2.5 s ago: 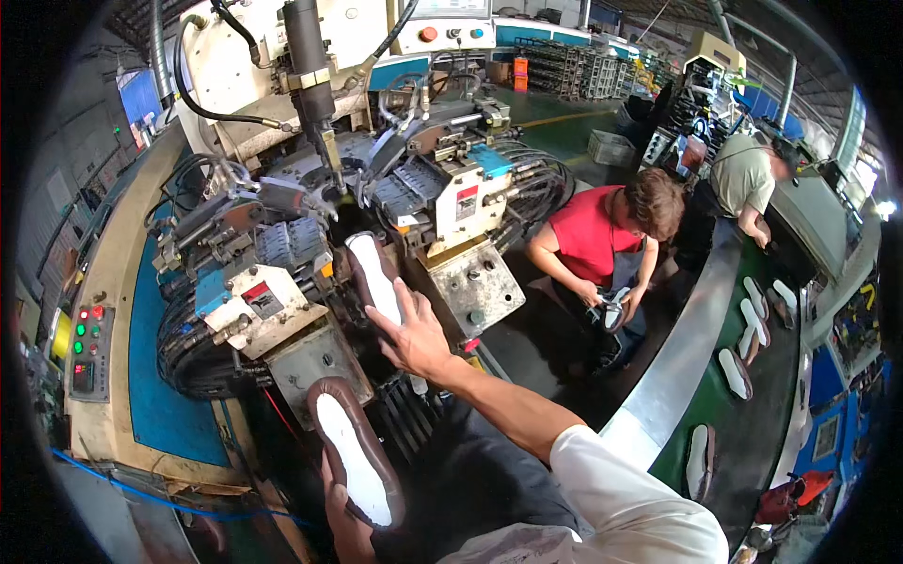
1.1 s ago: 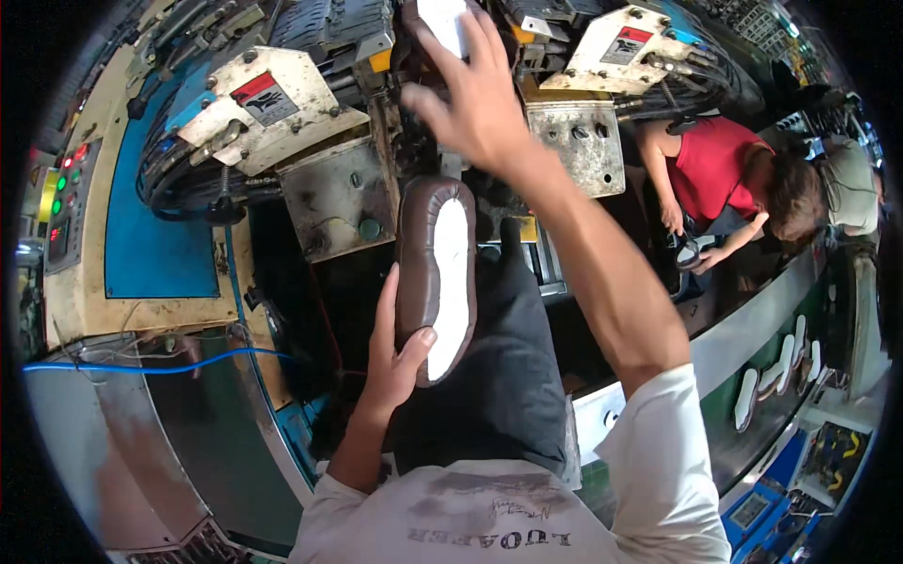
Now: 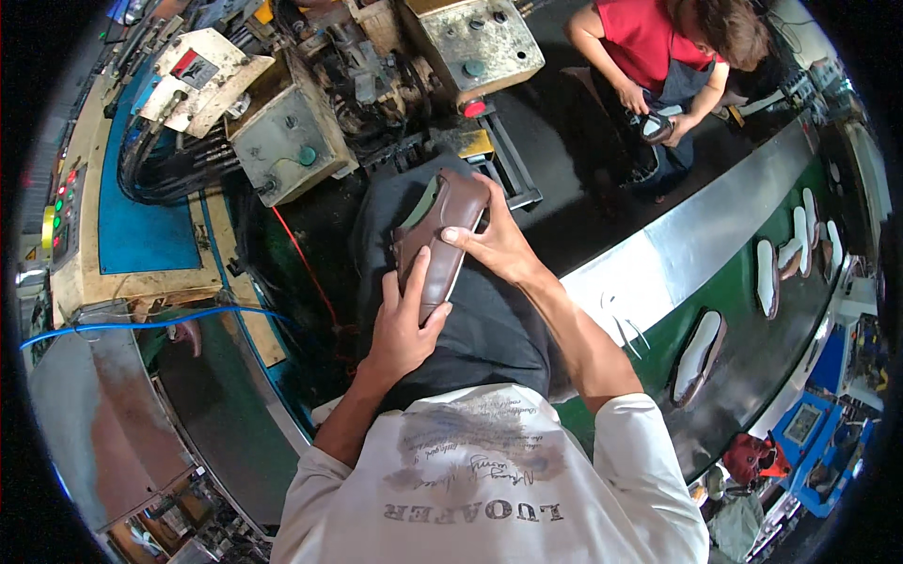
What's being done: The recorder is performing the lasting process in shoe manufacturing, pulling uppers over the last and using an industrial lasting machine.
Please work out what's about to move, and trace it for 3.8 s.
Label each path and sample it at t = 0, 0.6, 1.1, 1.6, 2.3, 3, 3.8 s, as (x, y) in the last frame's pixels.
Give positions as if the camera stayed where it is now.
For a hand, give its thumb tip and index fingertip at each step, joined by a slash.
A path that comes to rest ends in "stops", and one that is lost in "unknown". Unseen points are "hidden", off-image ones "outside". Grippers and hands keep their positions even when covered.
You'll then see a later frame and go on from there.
brown loafer with white insole: (439, 240) (446, 256) (451, 254) (445, 249) (450, 246) (436, 254) (415, 240)
metal lasting pliers: (624, 324) (620, 323) (592, 316) (517, 229) (497, 222) (483, 214) (510, 210)
left hand: (444, 309)/(423, 250) (439, 303)/(425, 248) (451, 308)/(426, 242) (460, 285)/(429, 235) (461, 267)/(428, 224) (460, 293)/(431, 241) (468, 295)/(443, 238)
right hand: (445, 232)/(477, 177) (614, 331)/(633, 311) (602, 301)/(585, 312) (517, 240)/(525, 256) (495, 234)/(507, 235) (505, 231)/(513, 215) (517, 239)/(522, 224)

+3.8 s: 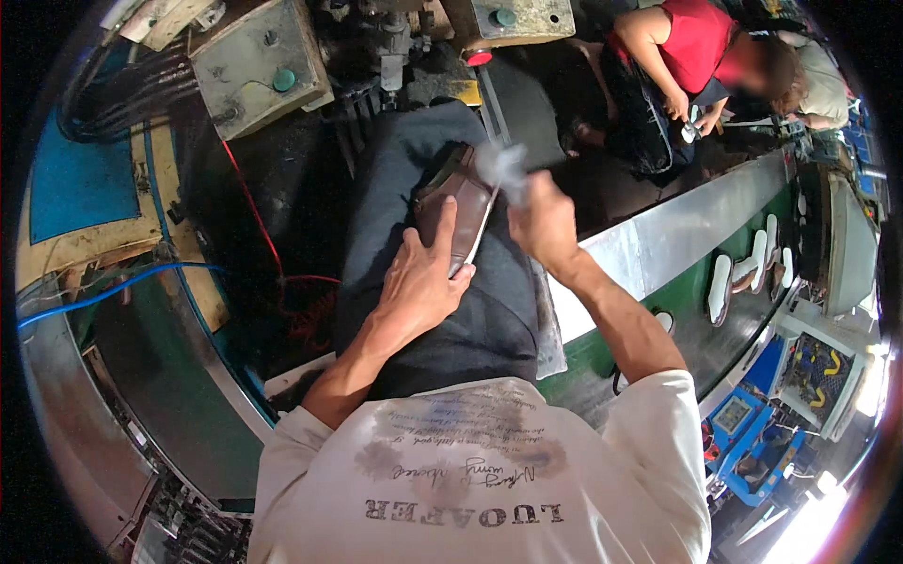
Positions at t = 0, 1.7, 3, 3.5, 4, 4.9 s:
brown loafer with white insole: (456, 214) (121, 331) stops
brown loafer with white insole: hidden outside (433, 226) (457, 234) (435, 233) (261, 302)
metal lasting pliers: (508, 176) (428, 224) (495, 172) (492, 187) (501, 246) (513, 238)
left hand: (465, 269)/(443, 201) (184, 288)/(182, 276) (431, 201)/(440, 193) (444, 256)/(428, 209) (440, 272)/(419, 212) (278, 325)/(270, 279)
right hand: (517, 211)/(528, 197) (453, 248)/(459, 228) (499, 208)/(505, 200) (499, 224)/(508, 213) (499, 278)/(510, 260) (521, 255)/(518, 240)

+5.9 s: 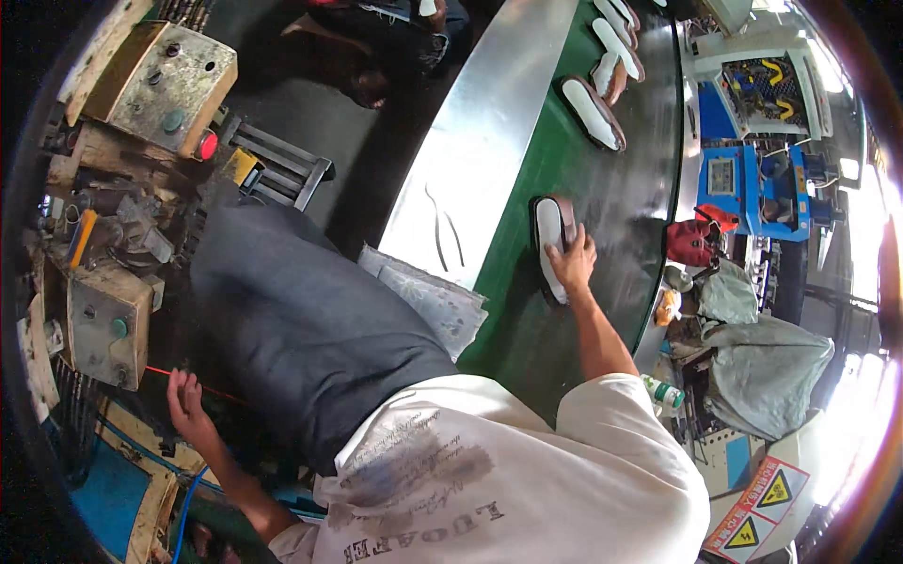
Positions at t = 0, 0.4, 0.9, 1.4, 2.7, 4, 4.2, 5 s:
brown loafer with white insole: (555, 247) (525, 236) (197, 367) (198, 393) (187, 447) (178, 389) (192, 367) (219, 355)
left hand: (188, 386)/(175, 369) (335, 279)/(320, 240) (254, 310)/(239, 259) (270, 352)/(249, 301) (203, 316)/(188, 271) (209, 314)/(196, 276) (209, 302)/(208, 263) (296, 351)/(267, 316)
right hand: (543, 249)/(578, 227) (516, 245)/(527, 228) (290, 297)/(296, 231) (281, 328)/(286, 266) (289, 363)/(278, 288) (241, 336)/(201, 261) (241, 302)/(216, 242) (323, 332)/(319, 283)

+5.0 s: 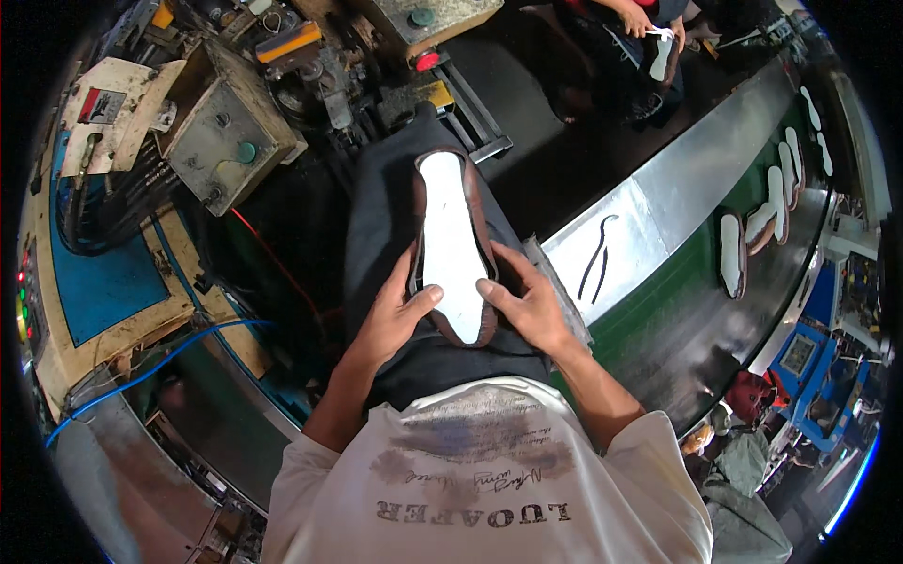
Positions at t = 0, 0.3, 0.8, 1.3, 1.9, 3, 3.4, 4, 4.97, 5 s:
brown loafer with white insole: (453, 245) (455, 246) (452, 250) (429, 225) outside (317, 37) (322, 42) outside outside outside
left hand: (441, 286)/(425, 239) (441, 295)/(427, 241) (441, 303)/(419, 244) (429, 276)/(420, 230) (381, 145)/(366, 128) (359, 156)/(356, 152) stops
right hand: (479, 285)/(492, 242) (484, 273)/(490, 243) (492, 295)/(486, 248) (467, 324)/(432, 269) (295, 56)/(251, 1) (335, 113)/(345, 64) (333, 110)/(337, 82) (266, 76)/(234, 26) outside outside

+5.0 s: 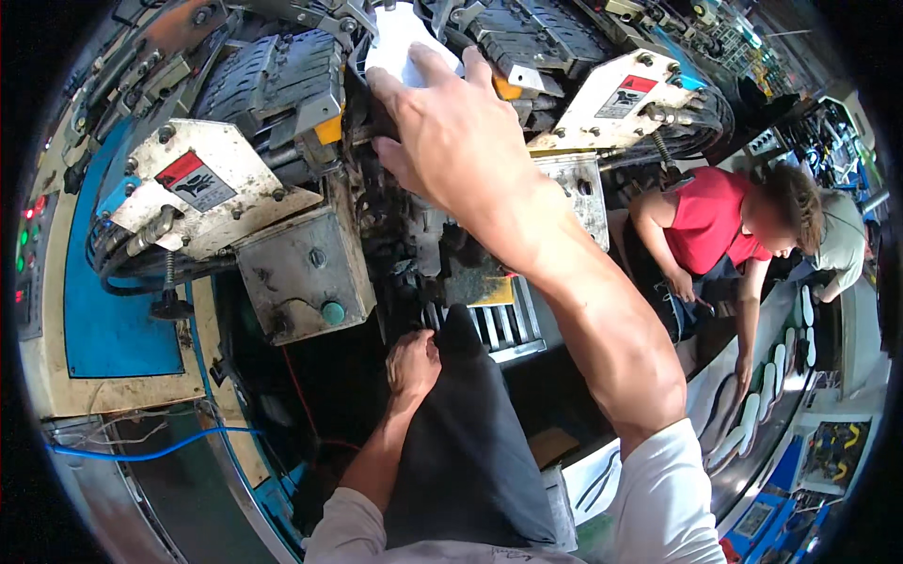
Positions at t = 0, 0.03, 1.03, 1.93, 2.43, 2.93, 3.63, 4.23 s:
brown loafer with white insole: (408, 56) (410, 54) (367, 52) (367, 52) hidden hidden hidden hidden
brown loafer with white insole: (696, 477) (696, 477) (696, 477) (662, 475) (500, 509) (497, 501) (490, 485) (420, 461)
left hand: (429, 345)/(429, 334) (430, 346)/(429, 335) (399, 326)/(405, 317) (608, 482)/(612, 441) (499, 475)/(506, 435) (485, 451)/(494, 420) (480, 445)/(472, 413) (368, 402)/(371, 396)
right hand: (390, 133)/(390, 74) (388, 130)/(390, 72) (636, 532)/(659, 526) (698, 496)/(696, 481) (513, 492)/(536, 449) (511, 472)/(518, 432) (479, 528)/(494, 494) (460, 516)/(425, 502)

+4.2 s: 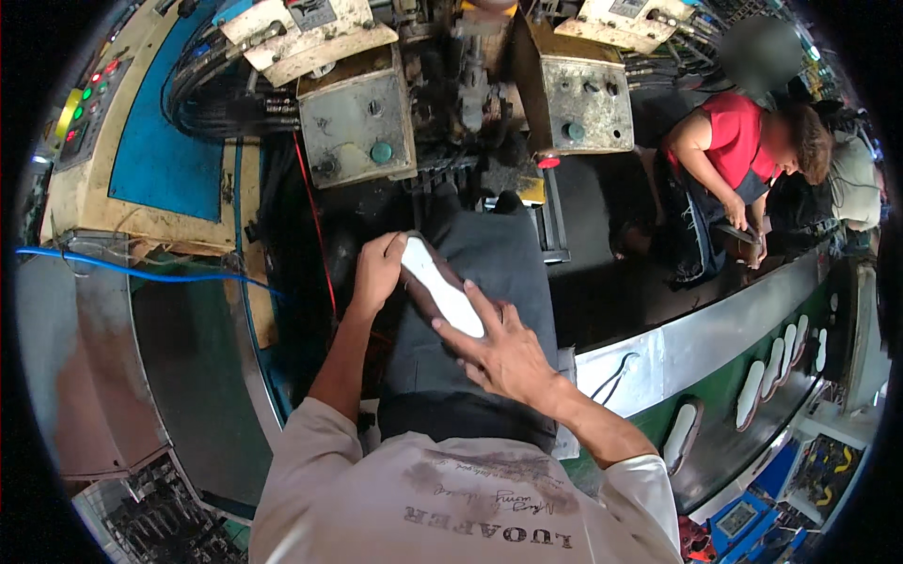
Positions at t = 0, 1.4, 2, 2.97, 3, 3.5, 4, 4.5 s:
brown loafer with white insole: hidden (393, 151) (386, 247) (444, 215) (448, 217) (505, 288) (502, 304) (465, 315)
brown loafer with white insole: (440, 289) (518, 25) (488, 30) hidden hidden hidden hidden hidden
left hand: (399, 237)/(402, 238) (336, 133)/(408, 136) (343, 247)/(398, 236) (422, 212)/(434, 208) (426, 214)/(433, 205) (479, 297)/(482, 262) (481, 353)/(475, 295) (470, 293)/(496, 232)
right hand: (470, 364)/(437, 330) (517, 110)/(504, 52) (478, 100)/(468, 47) outside outside (540, 224)/(529, 210) (545, 251)/(545, 230) (605, 362)/(621, 359)

